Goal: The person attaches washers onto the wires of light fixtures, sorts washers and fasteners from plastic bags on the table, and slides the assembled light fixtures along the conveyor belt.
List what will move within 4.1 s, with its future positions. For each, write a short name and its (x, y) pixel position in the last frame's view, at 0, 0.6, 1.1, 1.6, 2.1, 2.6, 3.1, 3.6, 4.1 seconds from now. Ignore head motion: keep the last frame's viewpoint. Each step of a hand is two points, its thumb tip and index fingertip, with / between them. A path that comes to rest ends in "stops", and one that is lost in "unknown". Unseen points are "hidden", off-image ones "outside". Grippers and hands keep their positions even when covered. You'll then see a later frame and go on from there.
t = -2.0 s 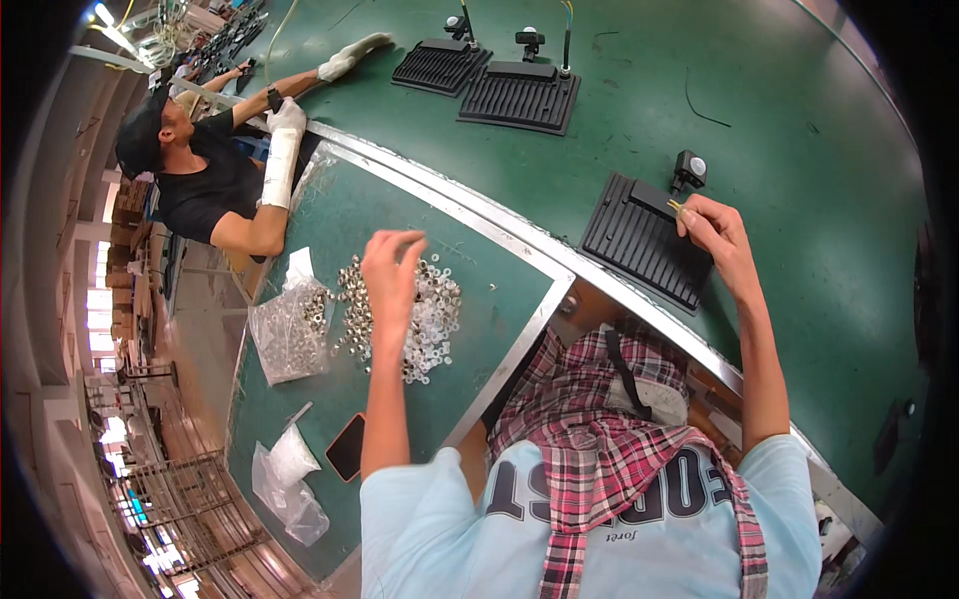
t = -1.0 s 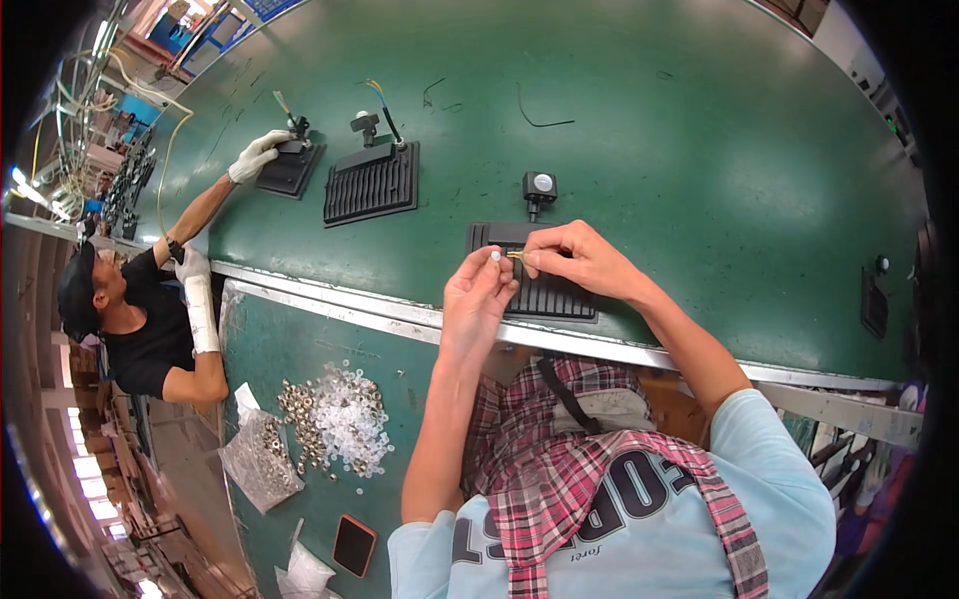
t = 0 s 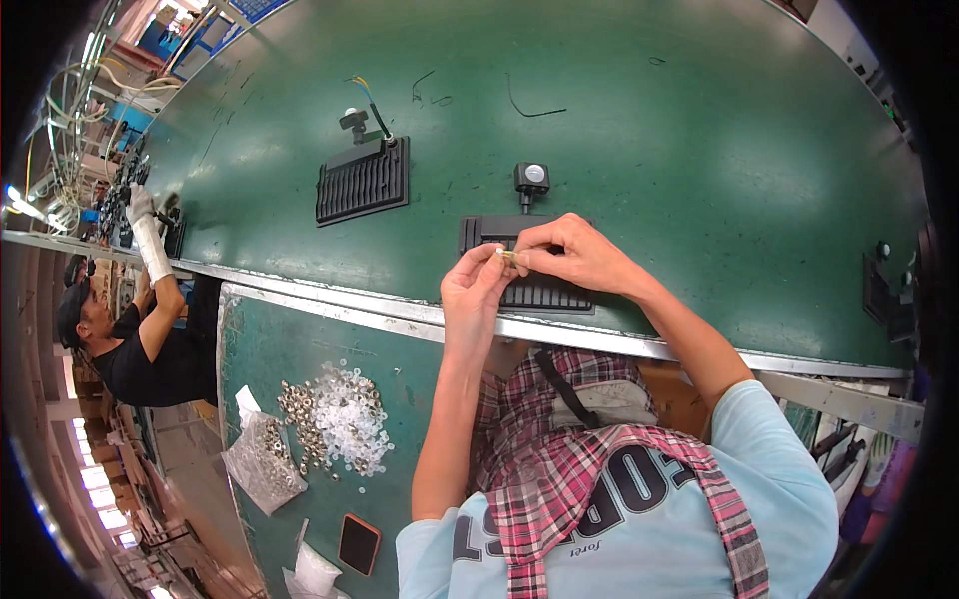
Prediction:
metal gland nut: hidden hidden hidden hidden (457, 253) (493, 251) (534, 217) (611, 210) (593, 204)
left hand: (493, 256)/(500, 247) (518, 253)/(516, 240) (324, 345)/(320, 340) (307, 357)/(302, 358) (449, 258)/(449, 239) (482, 253)/(493, 239) (529, 234)/(524, 217) (594, 319)/(579, 262) (582, 308)/(573, 265)
right hand: (521, 259)/(523, 266) (526, 258)/(505, 237) (530, 236)/(528, 245) (521, 238)/(516, 251) (522, 248)/(528, 264) (517, 251)/(519, 259) (544, 235)/(517, 213) (610, 211)/(601, 212) (598, 198)/(588, 196)

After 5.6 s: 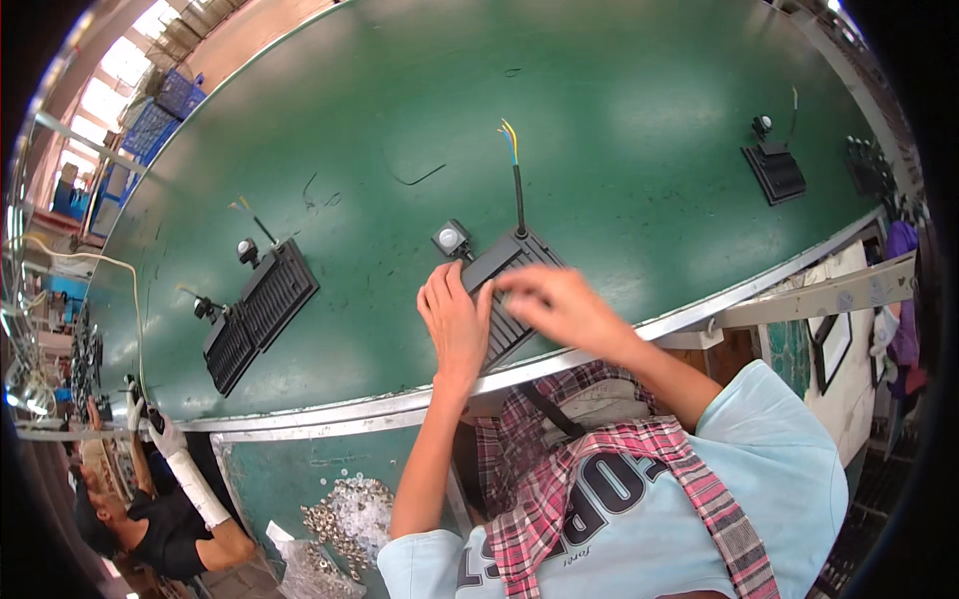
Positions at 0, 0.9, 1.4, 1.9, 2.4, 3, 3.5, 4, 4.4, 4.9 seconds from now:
black floodlight fixture with sensor: (506, 294) (479, 301) (467, 303) (462, 317) (472, 314) (471, 317) (473, 313) (465, 310) (470, 305) (466, 313)
left hand: (485, 287)/(454, 262) (452, 332)/(439, 316) (341, 460)/(334, 462) (344, 374)/(351, 364) (384, 317)/(390, 306) (403, 316)/(407, 304) (421, 302)/(422, 292) (331, 451)/(326, 446) (326, 482)/(321, 485) (298, 429)/(304, 422)
right hand: (514, 296)/(511, 266) (441, 221)/(437, 235) (428, 244)/(432, 259) (426, 291)/(434, 300) (431, 312)/(440, 316) (429, 310)/(433, 317) (432, 301)/(417, 294) (425, 287)/(431, 291) (429, 288)/(440, 293) (426, 299)/(431, 303)

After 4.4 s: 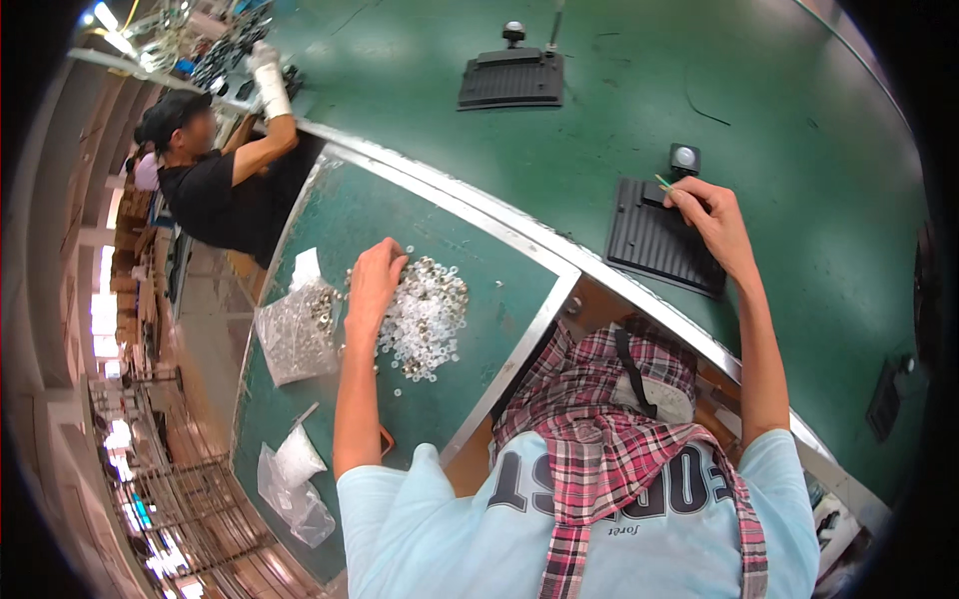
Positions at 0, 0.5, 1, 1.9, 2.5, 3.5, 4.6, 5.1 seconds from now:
black floodlight fixture with sensor: (667, 238) (691, 237) (698, 237) (698, 240) (715, 247) (643, 121) (517, 57) (438, 62)
black floodlight fixture with sensor: (883, 401) (883, 401) (883, 401) (883, 401) (883, 401) (883, 401) (856, 330) (784, 286)
metal gland nut: hidden (447, 198) (629, 174) (638, 185) (688, 167) hidden hidden hidden
left hand: (402, 259)/(395, 258) (441, 192)/(448, 193) (618, 163)/(626, 168) (629, 175)/(633, 175) (673, 188)/(667, 160) (671, 175)/(673, 148) (538, 81)/(542, 69) (598, 148)/(600, 125)
right hand: (674, 193)/(672, 205) (669, 197)/(661, 205) (660, 204)/(652, 215) (662, 201)/(652, 215) (702, 178)/(685, 158) (824, 258)/(834, 247) (806, 289)/(817, 298) (784, 294)/(812, 289)

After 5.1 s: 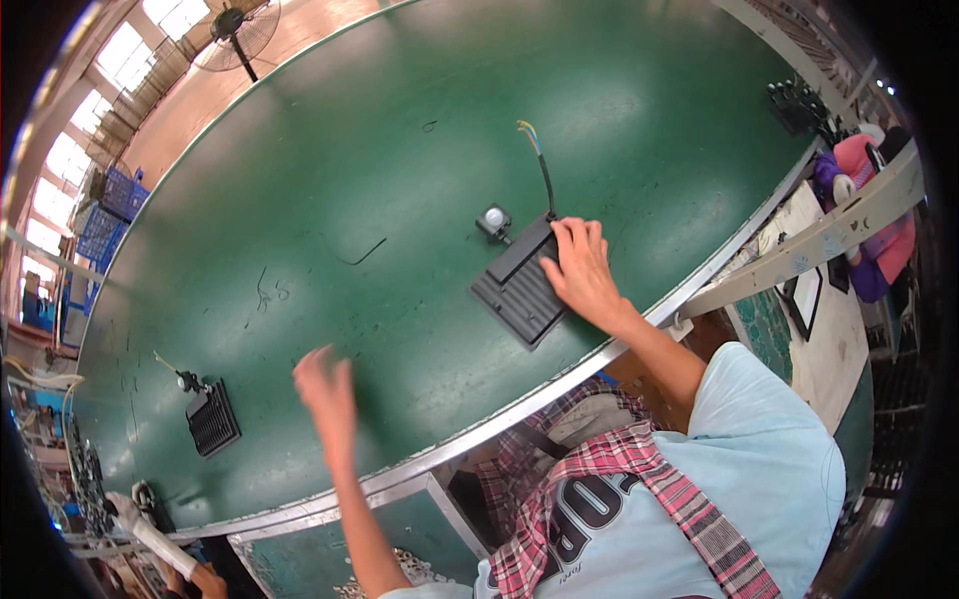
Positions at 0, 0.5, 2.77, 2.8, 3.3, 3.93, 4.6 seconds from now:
black floodlight fixture with sensor: (532, 280) (467, 371) (447, 405) (449, 403) (453, 393) (429, 435) (434, 419)
white plastic washer: hidden hidden (387, 394) (389, 392) (411, 374) hidden hidden
left hand: (340, 371)/(324, 355) (431, 368)/(402, 345) (380, 399)/(379, 388) (383, 397)/(383, 385) (402, 382)/(406, 370) (381, 459)/(369, 452) (337, 543)/(331, 543)
right hand: (546, 264)/(556, 228) (495, 285)/(487, 267) (421, 372)/(426, 376) (421, 373)/(425, 377) (425, 375)/(421, 374) (426, 367)/(422, 365) (423, 366)/(422, 368)

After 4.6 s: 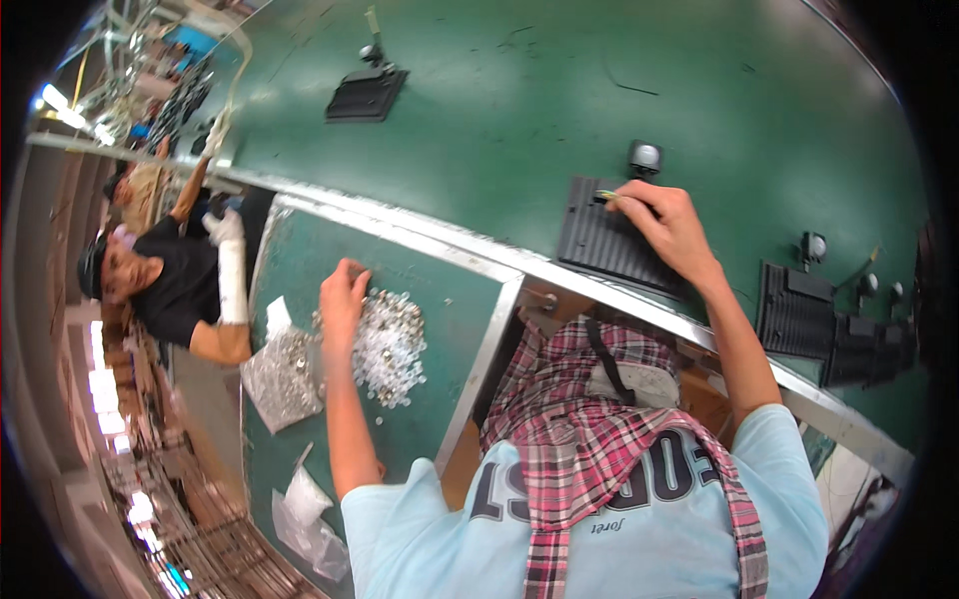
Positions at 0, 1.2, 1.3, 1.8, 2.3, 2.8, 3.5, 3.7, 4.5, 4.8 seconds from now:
black floodlight fixture with sensor: (622, 235) (632, 241) (634, 241) (625, 233) (551, 190) (424, 139) stops
black floodlight fixture with sensor: (794, 311) (794, 311) (794, 311) (794, 311) (790, 314) (713, 270) (627, 232) (627, 235) (597, 240) (599, 238)
metal gland nut: hidden (625, 201) (636, 199) (708, 201) (605, 152) hidden hidden hidden hidden hidden
left hand: (364, 273)/(358, 269) (612, 196)/(613, 186) (624, 198)/(623, 185) (684, 300)/(689, 273) (607, 229)/(614, 209) (612, 213)/(608, 173) (658, 175)/(656, 148) (664, 153)/(671, 143) (468, 224)/(468, 217) (366, 289)/(360, 285)
right hand: (623, 201)/(616, 203) (625, 208)/(615, 189) (632, 206)/(621, 183) (707, 200)/(705, 189) (797, 268)/(811, 251) (739, 281)/(765, 265) (696, 145)/(678, 157) (669, 160)/(658, 185) (621, 198)/(619, 206) (619, 198)/(616, 205)

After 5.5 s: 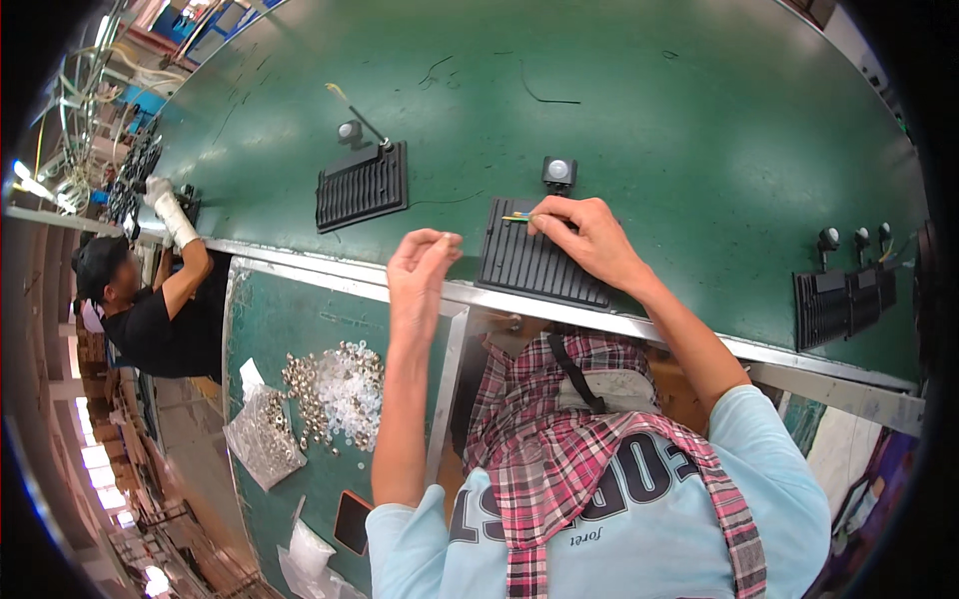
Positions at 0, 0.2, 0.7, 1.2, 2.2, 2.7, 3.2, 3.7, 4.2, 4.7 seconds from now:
white plastic washer: hidden (484, 223) (504, 228) hidden hidden hidden hidden hidden hidden hidden
metal gland nut: hidden hidden hidden hidden hidden hidden (474, 227) (492, 215) (513, 214) (622, 183)
left hand: (439, 244)/(436, 236) (478, 230)/(478, 212) (496, 232)/(497, 220) (539, 233)/(535, 218) (363, 289)/(359, 294) (404, 231)/(392, 226) (464, 224)/(476, 218) (480, 218)/(490, 214) (501, 218)/(497, 203) (604, 250)/(572, 195)
right hand: (540, 220)/(534, 226) (535, 223)/(530, 228) (532, 231)/(528, 233) (554, 233)/(531, 204) (536, 221)/(531, 220) (542, 221)/(537, 221) (536, 222)/(530, 219) (533, 223)/(530, 217) (533, 222)/(531, 216) (623, 199)/(610, 182)

